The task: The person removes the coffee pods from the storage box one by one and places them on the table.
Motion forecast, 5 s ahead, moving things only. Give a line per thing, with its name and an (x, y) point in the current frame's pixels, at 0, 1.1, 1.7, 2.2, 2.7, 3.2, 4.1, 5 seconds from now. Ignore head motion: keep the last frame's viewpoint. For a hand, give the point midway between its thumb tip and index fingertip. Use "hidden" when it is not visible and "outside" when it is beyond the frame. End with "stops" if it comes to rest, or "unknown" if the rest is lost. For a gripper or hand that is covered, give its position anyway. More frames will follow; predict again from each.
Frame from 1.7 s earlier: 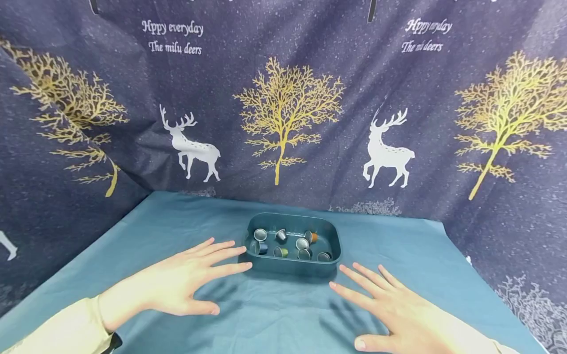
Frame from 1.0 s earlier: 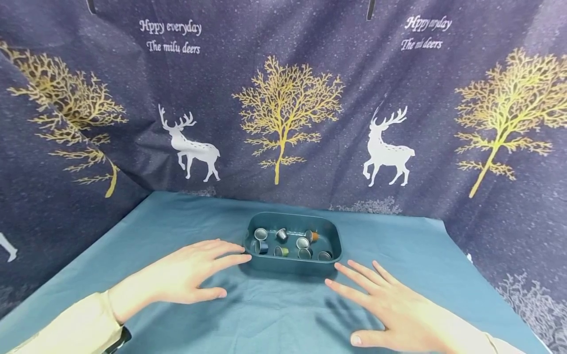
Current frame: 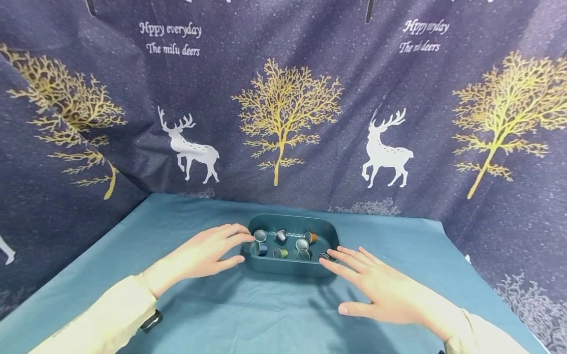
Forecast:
right hand: (329, 286) (322, 255) unknown

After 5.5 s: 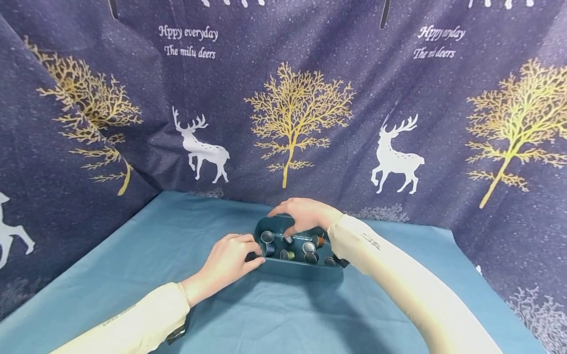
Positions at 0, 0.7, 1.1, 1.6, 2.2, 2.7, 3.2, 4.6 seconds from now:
coffee pod with silver lid: (268, 237) (268, 237) (268, 237) (269, 236) (270, 235) (271, 231) (272, 221) (275, 265)
right hand: (274, 227) (270, 231) (268, 232) (267, 238) (267, 238) (269, 235) (269, 227) (272, 272)

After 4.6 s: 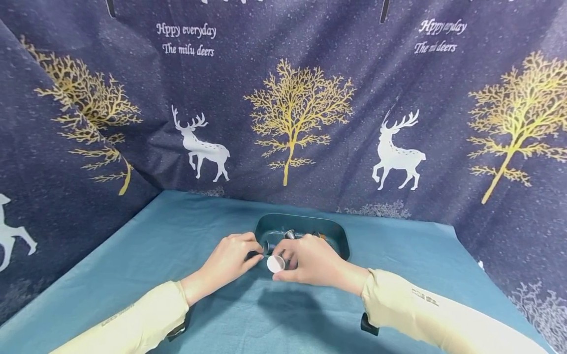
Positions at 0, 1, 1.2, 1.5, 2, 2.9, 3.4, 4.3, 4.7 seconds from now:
coffee pod with silver lid: (276, 264) (279, 294) (278, 297) stops
right hand: (273, 270) (275, 304) (275, 307) (275, 308) (275, 309) (278, 301) (283, 290) (288, 226) (289, 222)

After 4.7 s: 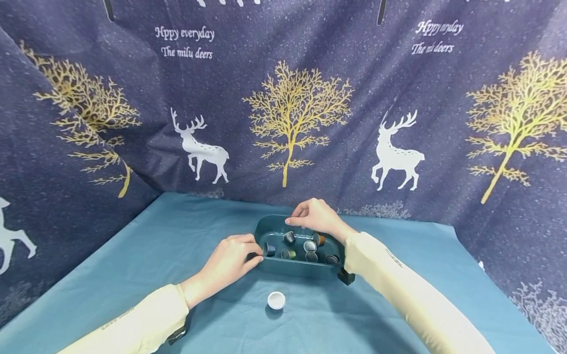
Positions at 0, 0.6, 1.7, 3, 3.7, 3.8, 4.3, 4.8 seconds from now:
dark coffee pod with silver lid: (289, 238) (289, 238) (289, 241) (281, 225) (282, 241) (283, 245) (293, 269) (297, 282)
right hand: (288, 223) (290, 229) (289, 240) (279, 227) (280, 242) (282, 247) (292, 273) (296, 287)

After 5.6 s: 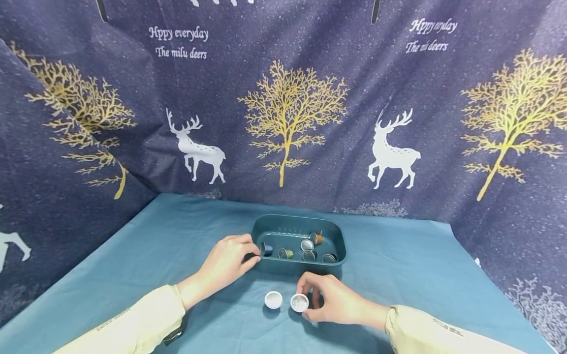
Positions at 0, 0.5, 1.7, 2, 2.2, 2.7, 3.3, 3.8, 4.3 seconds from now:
right hand: (300, 308) (301, 309) (298, 303) (299, 303) (300, 304) (309, 308) (316, 283) (324, 258) (324, 238)

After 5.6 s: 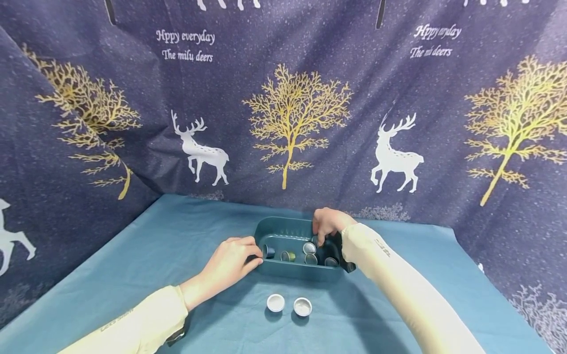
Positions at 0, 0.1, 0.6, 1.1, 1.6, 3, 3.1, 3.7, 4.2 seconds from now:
orange coffee pod: (316, 240) (316, 240) (315, 241) (310, 240) (309, 234) (307, 270) (312, 273) (322, 289) (326, 299)
right hand: (316, 240) (316, 241) (316, 246) (310, 244) (310, 237) (307, 276) (312, 280) (323, 296) (327, 306)

